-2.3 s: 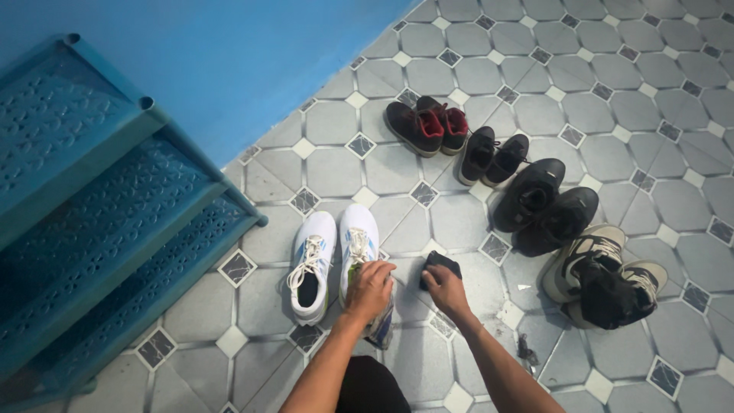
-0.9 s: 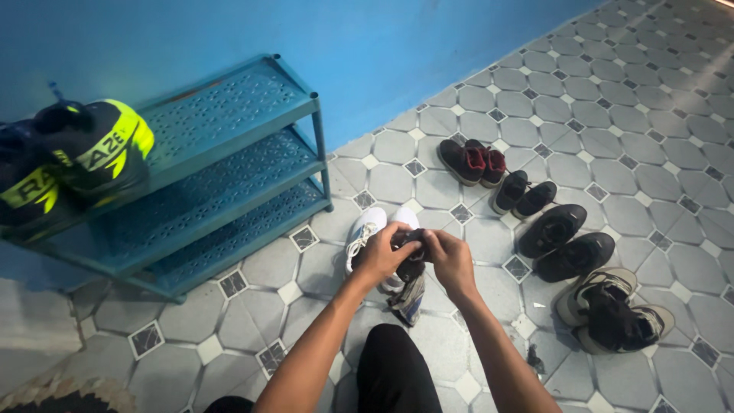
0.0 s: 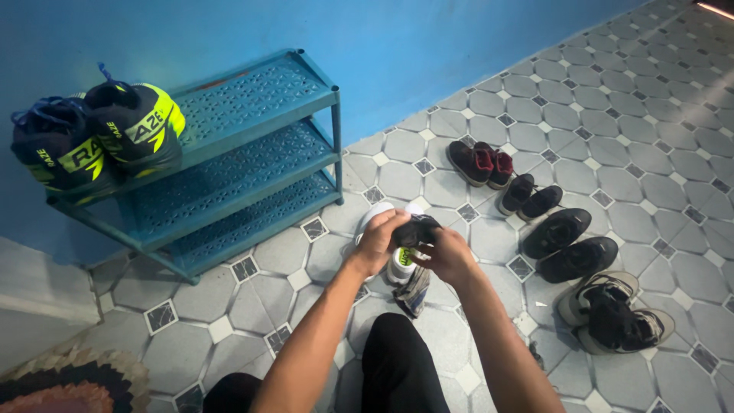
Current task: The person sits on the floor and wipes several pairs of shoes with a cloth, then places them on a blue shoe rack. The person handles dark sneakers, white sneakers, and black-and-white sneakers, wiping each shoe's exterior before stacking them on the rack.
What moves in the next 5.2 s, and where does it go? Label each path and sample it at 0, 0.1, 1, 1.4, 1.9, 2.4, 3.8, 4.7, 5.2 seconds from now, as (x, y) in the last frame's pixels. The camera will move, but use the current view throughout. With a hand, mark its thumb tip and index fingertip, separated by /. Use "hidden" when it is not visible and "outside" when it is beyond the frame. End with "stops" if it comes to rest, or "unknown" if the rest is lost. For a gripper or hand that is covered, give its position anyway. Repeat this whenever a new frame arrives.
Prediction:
black sock: (415, 232) (415, 231) (408, 233) (400, 229) (407, 220) (407, 215) (401, 246) (389, 245) (391, 230)
left hand: (405, 216)/(410, 220) (405, 218)/(411, 222) (403, 226)/(411, 224) (395, 219)/(405, 219) (369, 208)/(370, 205) (347, 194)/(351, 197) (397, 219)/(390, 209) (383, 225)/(394, 204) (390, 223)/(388, 200)
right hand: (431, 230)/(419, 224) (431, 231)/(420, 227) (428, 229)/(402, 222) (425, 231)/(401, 221) (444, 210)/(442, 211) (461, 204)/(457, 200) (419, 222)/(423, 218) (415, 224)/(404, 208) (412, 220)/(410, 189)

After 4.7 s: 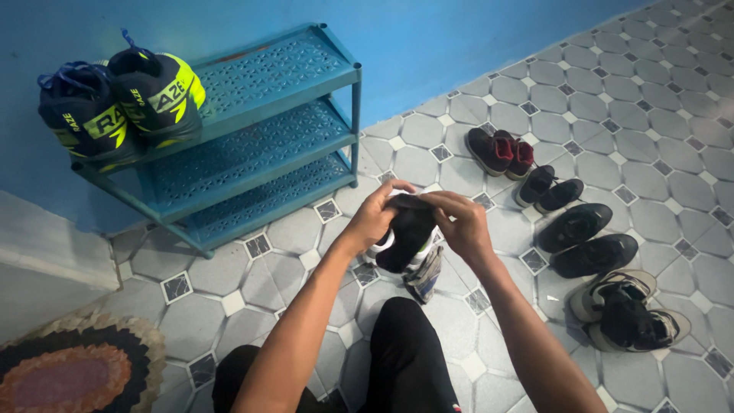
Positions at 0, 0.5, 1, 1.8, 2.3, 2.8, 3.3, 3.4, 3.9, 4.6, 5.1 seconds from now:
black sock: (406, 232) (410, 217) (420, 224) (413, 218) (416, 218) (408, 208) (404, 206) (406, 206) (423, 211) (445, 223) (447, 235)
white sneaker: (429, 243) (429, 243) (429, 243) (429, 243) (429, 243) (429, 243) (429, 243) (429, 243) (429, 243) (446, 159) (452, 154)
left hand: (401, 211)/(414, 190) (409, 209)/(408, 186) (410, 201)/(411, 197) (408, 207)/(413, 193) (406, 202)/(412, 195) (403, 206)/(404, 190) (404, 206)/(404, 191) (406, 210)/(400, 188) (418, 222)/(414, 204) (417, 236)/(420, 227) (421, 226)/(424, 223)
right hand: (434, 212)/(423, 195) (432, 208)/(432, 176) (432, 207)/(425, 195) (423, 215)/(421, 199) (435, 214)/(420, 203) (419, 208)/(411, 193) (420, 218)/(408, 208) (428, 209)/(423, 187) (431, 220)/(435, 213) (442, 228)/(449, 222) (444, 242)/(450, 233)

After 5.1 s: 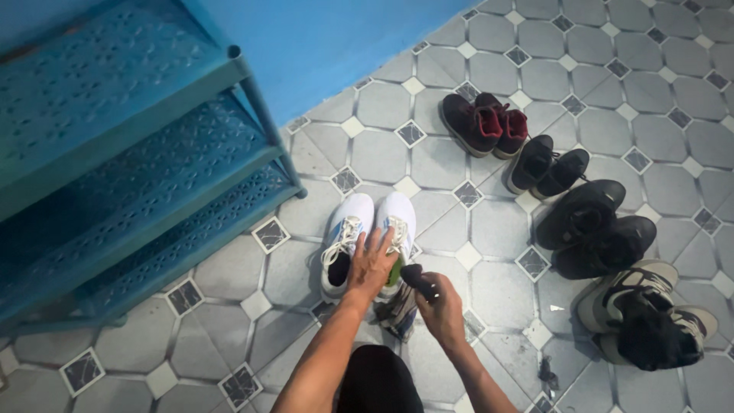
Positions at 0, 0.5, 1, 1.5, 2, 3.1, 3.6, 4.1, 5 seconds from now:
black sock: (420, 281) (401, 281) (396, 265) (396, 261) (395, 269) hidden hidden hidden hidden
white sneaker: (396, 235) (399, 221) (401, 226) (401, 226) (401, 237) (314, 210) outside outside outside
white sneaker: (345, 242) (345, 242) (345, 242) (345, 242) (351, 235) (308, 301) stops
left hand: (388, 260)/(392, 254) (393, 251)/(394, 249) (398, 246)/(400, 241) (398, 247)/(400, 242) (379, 268)/(377, 253) (285, 268)/(258, 239) (124, 240)/(80, 203) (90, 217)/outside (41, 172)/outside
right hand: (417, 290)/(425, 276) (398, 299)/(400, 280) (389, 273)/(396, 267) (394, 278)/(393, 279) (385, 289)/(395, 281) (345, 282)/(349, 268) (198, 260)/(188, 228) (49, 149)/(16, 102) (9, 126)/outside

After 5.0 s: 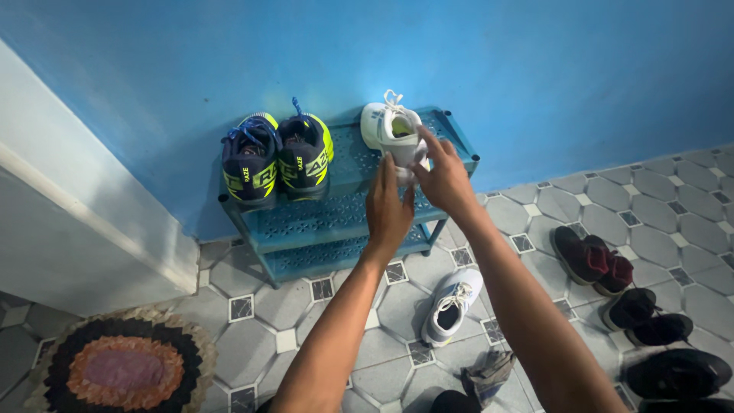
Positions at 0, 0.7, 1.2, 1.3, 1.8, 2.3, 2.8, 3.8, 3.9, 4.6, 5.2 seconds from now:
white sneaker: (392, 135) (397, 144) (397, 144) (397, 144) (397, 144) (397, 144) (397, 144) (397, 144) (397, 144) (397, 144) (414, 141)
white sneaker: (452, 306) (452, 306) (452, 306) (452, 306) (456, 297) (453, 303) (464, 286) (454, 119) (419, 120) (360, 126) (365, 125)
left hand: (412, 184)/(386, 153) (436, 252)/(435, 230) (442, 298)/(439, 272) (442, 303)/(438, 276) (433, 311)/(431, 285) (435, 320)/(434, 292) (442, 312)/(440, 281) (466, 211)/(407, 158) (450, 197)/(391, 150) (395, 168)/(333, 138) (395, 172)/(341, 139)
right hand: (414, 164)/(422, 126) (470, 243)/(479, 221) (459, 301)/(467, 284) (454, 309)/(461, 293) (427, 337)/(437, 309) (443, 341)/(444, 332) (462, 305)/(464, 296) (452, 171)/(483, 153) (425, 173)/(453, 151) (414, 158)/(437, 127) (395, 175)/(427, 150)

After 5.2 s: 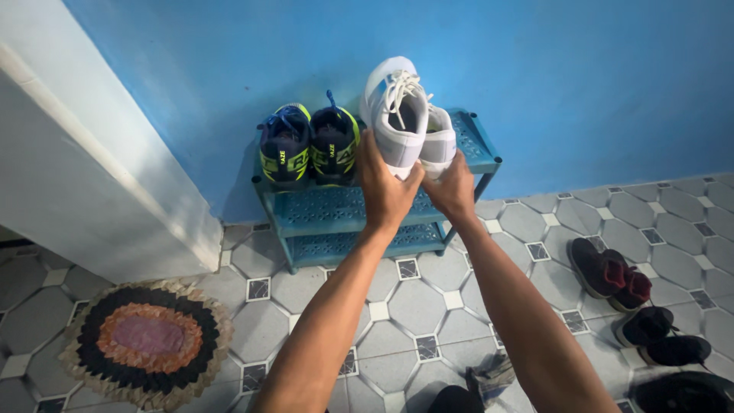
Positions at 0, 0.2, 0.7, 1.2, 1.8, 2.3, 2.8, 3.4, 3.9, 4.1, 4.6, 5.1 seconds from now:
white sneaker: (437, 138) (439, 133) (439, 126) (433, 127) (430, 127) (424, 125) (423, 126) (434, 126) stops
white sneaker: (396, 114) (395, 113) (383, 132) (379, 126) (380, 125) (380, 122) (380, 123) (387, 146) stops
left hand: (418, 164)/(370, 129) (417, 161)/(369, 129) (407, 166)/(363, 142) (407, 157)/(363, 141) (408, 156)/(363, 139) (413, 155)/(364, 137) (413, 157)/(365, 138) (391, 142)/(371, 121) (360, 165)/(330, 133) (349, 180)/(331, 137) (353, 174)/(328, 141) (357, 175)/(335, 140)
right hand: (416, 169)/(449, 148) (420, 165)/(451, 145) (433, 165)/(460, 141) (428, 166)/(452, 141) (417, 163)/(445, 146) (414, 166)/(440, 142) (412, 166)/(439, 141) (404, 160)/(436, 118) (389, 175)/(405, 132) (391, 174)/(408, 133) (397, 169)/(413, 140) (393, 177)/(406, 134)

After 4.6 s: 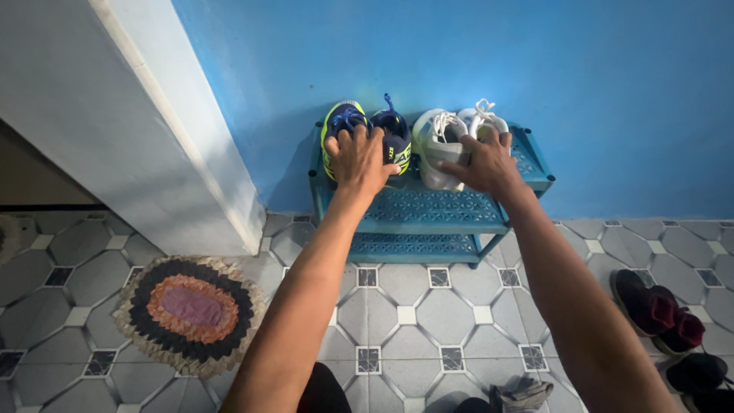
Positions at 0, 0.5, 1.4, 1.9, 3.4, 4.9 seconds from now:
white sneaker: (483, 128) (481, 133) (483, 141) (477, 143) hidden hidden
left hand: (397, 170)/(378, 137) (402, 172)/(385, 137) (404, 168)/(385, 131) (460, 179)/(444, 132) outside outside
right hand: (440, 170)/(458, 144) (435, 178)/(452, 138) (468, 171)/(478, 133) (485, 184)/(510, 144) outside outside

